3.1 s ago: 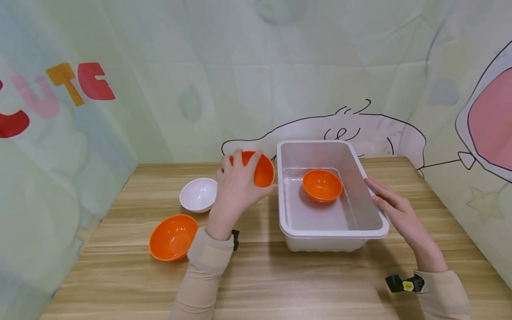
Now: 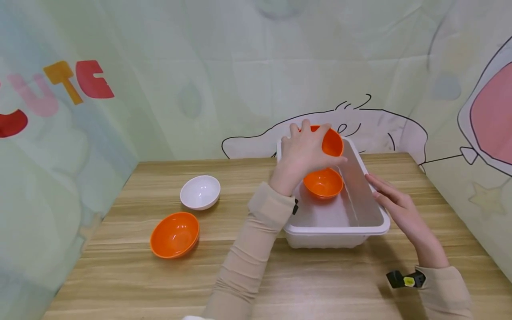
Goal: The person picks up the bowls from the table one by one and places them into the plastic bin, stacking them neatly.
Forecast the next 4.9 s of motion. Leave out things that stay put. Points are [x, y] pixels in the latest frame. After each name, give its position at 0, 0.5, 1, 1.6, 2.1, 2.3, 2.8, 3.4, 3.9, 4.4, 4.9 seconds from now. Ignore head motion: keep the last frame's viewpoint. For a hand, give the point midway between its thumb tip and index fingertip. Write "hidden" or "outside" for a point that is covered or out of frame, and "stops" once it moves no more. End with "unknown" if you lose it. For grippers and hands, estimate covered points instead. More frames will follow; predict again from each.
orange bowl: [322, 144] [326, 145] [327, 150] [327, 155] [327, 157] [327, 159] [330, 160] [323, 168] [323, 168] [324, 171] [325, 176]
left hand: [327, 141] [331, 142] [331, 145] [331, 149] [331, 151] [331, 152] [333, 153] [326, 161] [325, 162] [327, 165] [328, 171]

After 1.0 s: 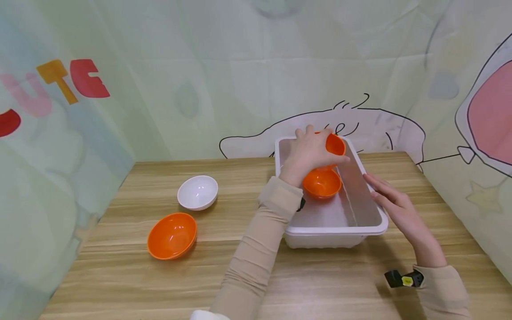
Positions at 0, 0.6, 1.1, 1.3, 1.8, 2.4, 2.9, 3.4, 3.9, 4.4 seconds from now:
orange bowl: [325, 149] [326, 155] [325, 157] [325, 158] [328, 159] [321, 167] [321, 167] [322, 171] [323, 176] [323, 177]
left hand: [329, 145] [329, 148] [329, 151] [329, 151] [331, 153] [324, 161] [323, 161] [325, 165] [326, 170] [326, 173]

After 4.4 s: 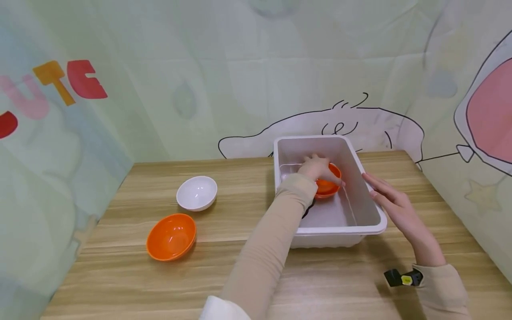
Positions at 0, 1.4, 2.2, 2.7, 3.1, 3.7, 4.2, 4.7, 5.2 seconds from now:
left hand: [326, 173] [327, 173] [327, 171] [329, 166] [331, 162] [337, 153] [338, 148] [336, 143] [333, 143]

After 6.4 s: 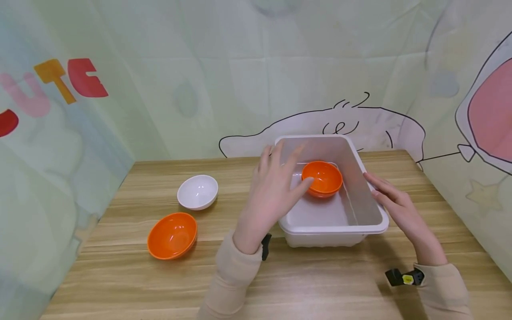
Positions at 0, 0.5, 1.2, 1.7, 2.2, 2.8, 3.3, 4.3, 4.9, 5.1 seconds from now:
left hand: [297, 163] [286, 173] [260, 191] [244, 198] [225, 202] [207, 205] [198, 208] [190, 212] [189, 218] [188, 220]

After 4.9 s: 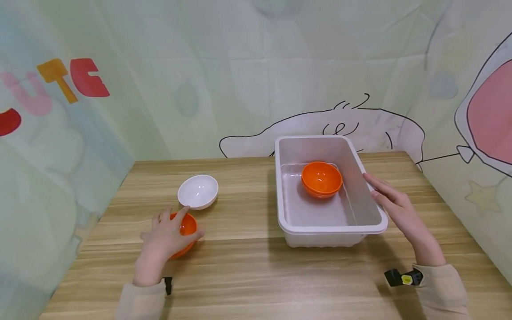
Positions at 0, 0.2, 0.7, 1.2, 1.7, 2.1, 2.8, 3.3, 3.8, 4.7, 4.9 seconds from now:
orange bowl: [173, 236] [173, 236] [173, 236] [173, 235] [175, 235] [178, 234] [183, 230] [189, 225] [195, 217] [208, 202] [211, 199]
left hand: [189, 217] [188, 220] [188, 221] [188, 220] [189, 220] [192, 220] [199, 218] [203, 214] [210, 207] [224, 195] [227, 194]

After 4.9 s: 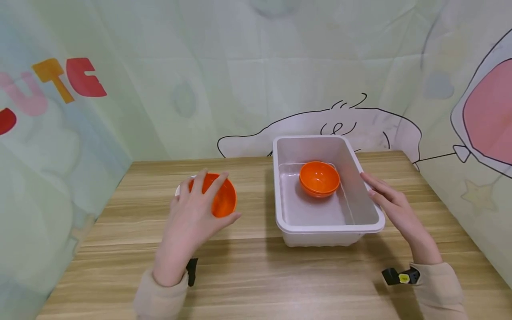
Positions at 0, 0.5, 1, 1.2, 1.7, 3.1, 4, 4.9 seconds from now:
orange bowl: [209, 199] [219, 191] [230, 183] [236, 180] [252, 175] [292, 155] [314, 151] [329, 154]
left hand: [225, 193] [236, 187] [248, 180] [253, 178] [267, 173] [307, 152] [326, 146] [338, 147]

